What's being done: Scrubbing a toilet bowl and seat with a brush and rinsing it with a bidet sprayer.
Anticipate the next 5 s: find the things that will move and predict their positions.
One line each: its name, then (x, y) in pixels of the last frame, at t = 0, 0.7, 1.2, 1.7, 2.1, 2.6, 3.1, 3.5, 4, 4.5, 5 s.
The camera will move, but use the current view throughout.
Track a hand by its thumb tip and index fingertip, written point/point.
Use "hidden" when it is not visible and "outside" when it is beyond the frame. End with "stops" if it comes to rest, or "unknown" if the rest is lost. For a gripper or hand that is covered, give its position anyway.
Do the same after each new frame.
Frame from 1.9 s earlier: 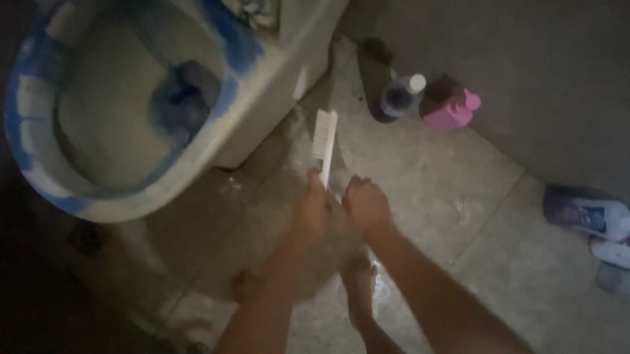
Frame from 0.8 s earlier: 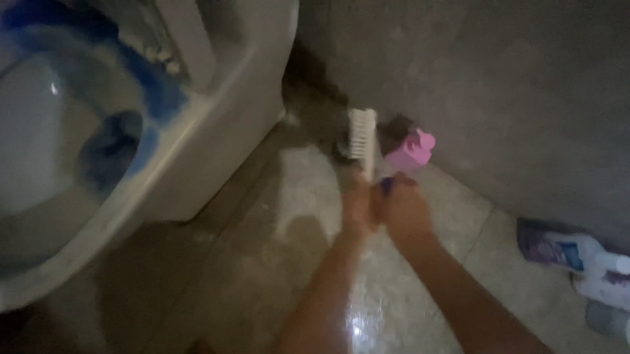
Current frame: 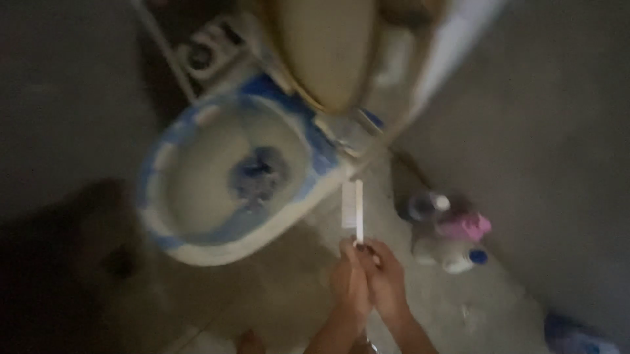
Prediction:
white scrub brush: (355, 214) (313, 164) (247, 119) (354, 107) (304, 65) outside outside outside outside outside outside
left hand: (347, 239)/(363, 250) (241, 216)/(233, 192) (49, 127)/(41, 100) outside (7, 108)/(8, 87) (30, 125)/(32, 104) (86, 129)/(84, 110) (105, 129)/(98, 114) (130, 121)/(127, 121) (142, 117)/(138, 116) (114, 118)/(106, 107)
right hand: (361, 250)/(359, 243) (321, 203)/(320, 196) (295, 175)/(292, 146) (401, 162)/(395, 129) (355, 106)/(325, 70) (387, 18)/outside outside outside outside outside outside

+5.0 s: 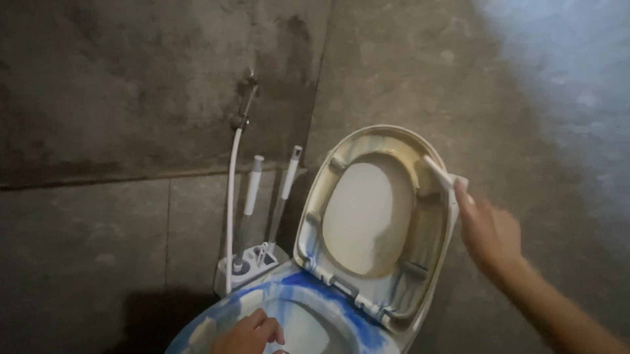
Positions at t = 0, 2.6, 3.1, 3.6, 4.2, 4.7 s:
white scrub brush: (442, 177) (399, 146) (408, 147) (439, 146) (367, 155) (428, 151)
right hand: (470, 211)/(471, 203) (424, 166)/(413, 139) (426, 178)/(422, 152) (463, 177)/(464, 161) (398, 170)/(388, 153) (469, 170)/(455, 151)

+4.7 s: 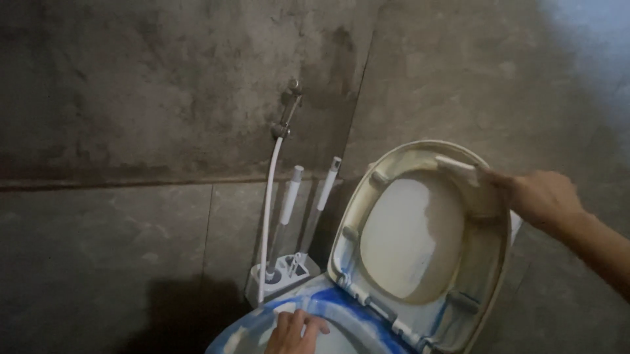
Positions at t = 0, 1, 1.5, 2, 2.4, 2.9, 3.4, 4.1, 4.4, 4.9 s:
white scrub brush: (465, 170) (470, 183) (478, 187) (484, 212) (470, 189) (472, 184) (482, 212) (463, 252) (472, 221) (456, 255)
left hand: (328, 341)/(323, 332) (331, 339)/(331, 335) (331, 337)/(328, 331) outside/(321, 326) (333, 348)/(328, 327) (328, 325)/(325, 324) (326, 352)/(321, 322) outside/(331, 321) outside/(326, 321) outside/(334, 333)
right hand: (510, 192)/(494, 171) (524, 204)/(487, 189) (530, 206)/(492, 190) (544, 226)/(500, 207) (519, 204)/(484, 186) (526, 206)/(489, 191) (532, 217)/(493, 205) (503, 288)/(473, 257) (514, 273)/(492, 251) (502, 270)/(496, 264)

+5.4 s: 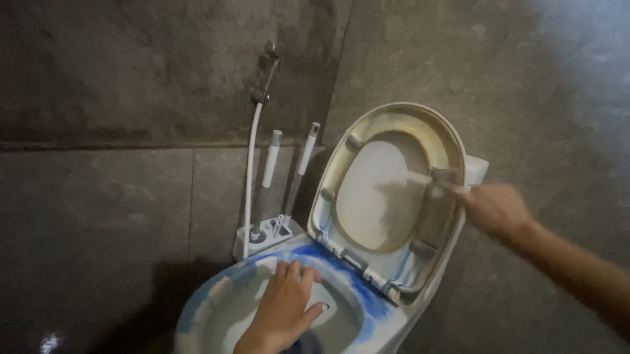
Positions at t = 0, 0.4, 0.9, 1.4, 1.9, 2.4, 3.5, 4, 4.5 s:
white scrub brush: (436, 183) (428, 223) (446, 205) (429, 232) (444, 189) (422, 244) (440, 269) (401, 290) (421, 282)
right hand: (467, 205)/(447, 191) (475, 239)/(466, 231) (472, 256)/(478, 265) (481, 254)/(473, 245) (478, 222)/(462, 203) (457, 277)/(435, 250) (490, 306)/(486, 294) (425, 301)/(410, 291) (474, 293)/(481, 296)

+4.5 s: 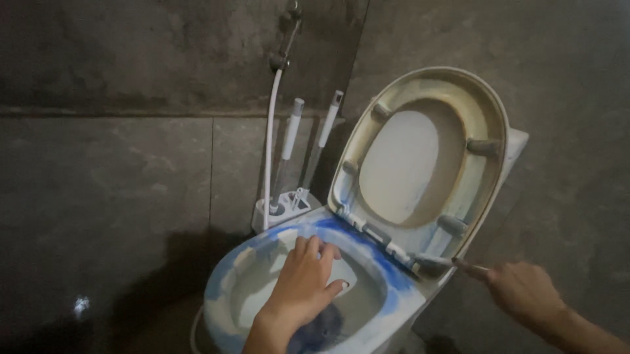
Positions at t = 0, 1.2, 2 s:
white scrub brush: (443, 263) (527, 132) (529, 165)
left hand: (344, 286)/(337, 259) (332, 276)/(328, 260) (341, 298)/(339, 266)
right hand: (500, 276)/(506, 279) (563, 177)/(549, 150) (534, 223)/(540, 182)

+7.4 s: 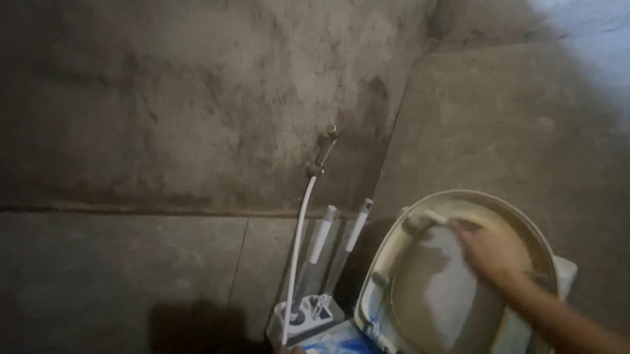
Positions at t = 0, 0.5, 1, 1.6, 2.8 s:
white scrub brush: (439, 220) (519, 238) (498, 238) (405, 328) (398, 348)
right hand: (472, 246)/(453, 222) (566, 278)/(544, 241) (524, 286)/(511, 237) outside outside

